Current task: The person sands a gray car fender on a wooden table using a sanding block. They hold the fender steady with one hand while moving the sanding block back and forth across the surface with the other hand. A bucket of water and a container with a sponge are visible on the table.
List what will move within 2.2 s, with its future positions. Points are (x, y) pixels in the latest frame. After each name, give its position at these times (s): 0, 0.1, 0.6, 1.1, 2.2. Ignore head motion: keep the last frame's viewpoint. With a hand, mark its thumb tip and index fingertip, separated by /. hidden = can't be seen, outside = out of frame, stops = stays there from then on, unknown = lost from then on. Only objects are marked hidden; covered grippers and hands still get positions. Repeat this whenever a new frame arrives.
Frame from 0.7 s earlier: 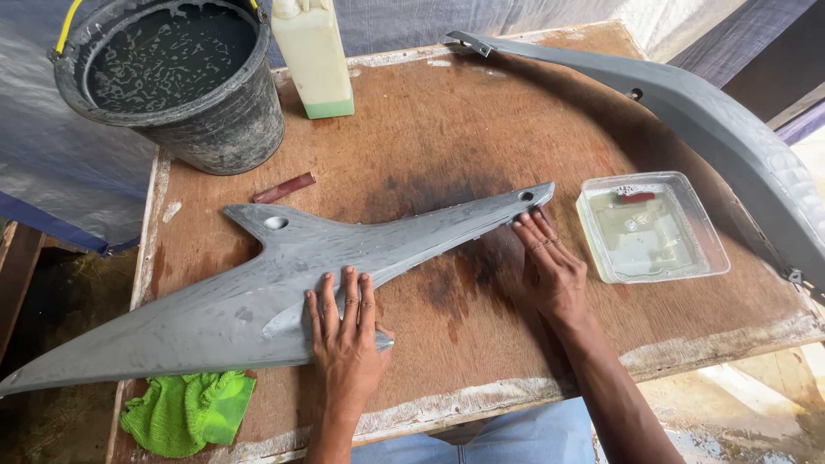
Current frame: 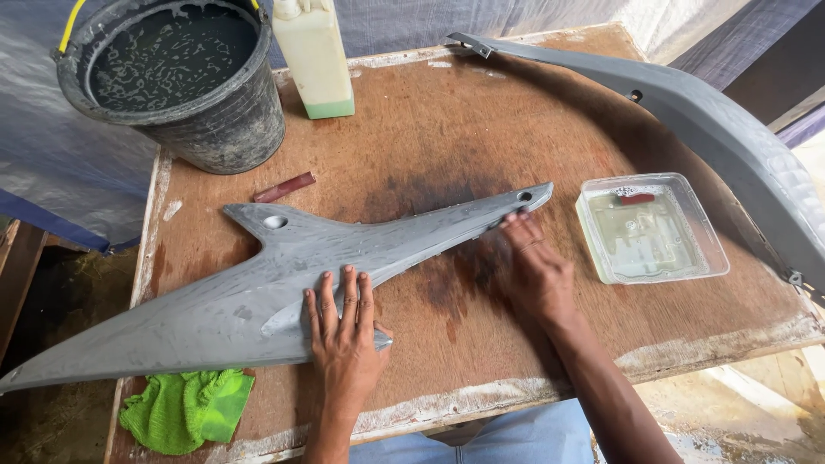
small dark red sanding block: (523, 218) (535, 211) (511, 216) (496, 225) (536, 205)
right hand: (526, 242)/(506, 219) (528, 245)/(513, 218) (516, 253)/(493, 222) (497, 260)/(472, 238) (536, 238)/(515, 213)

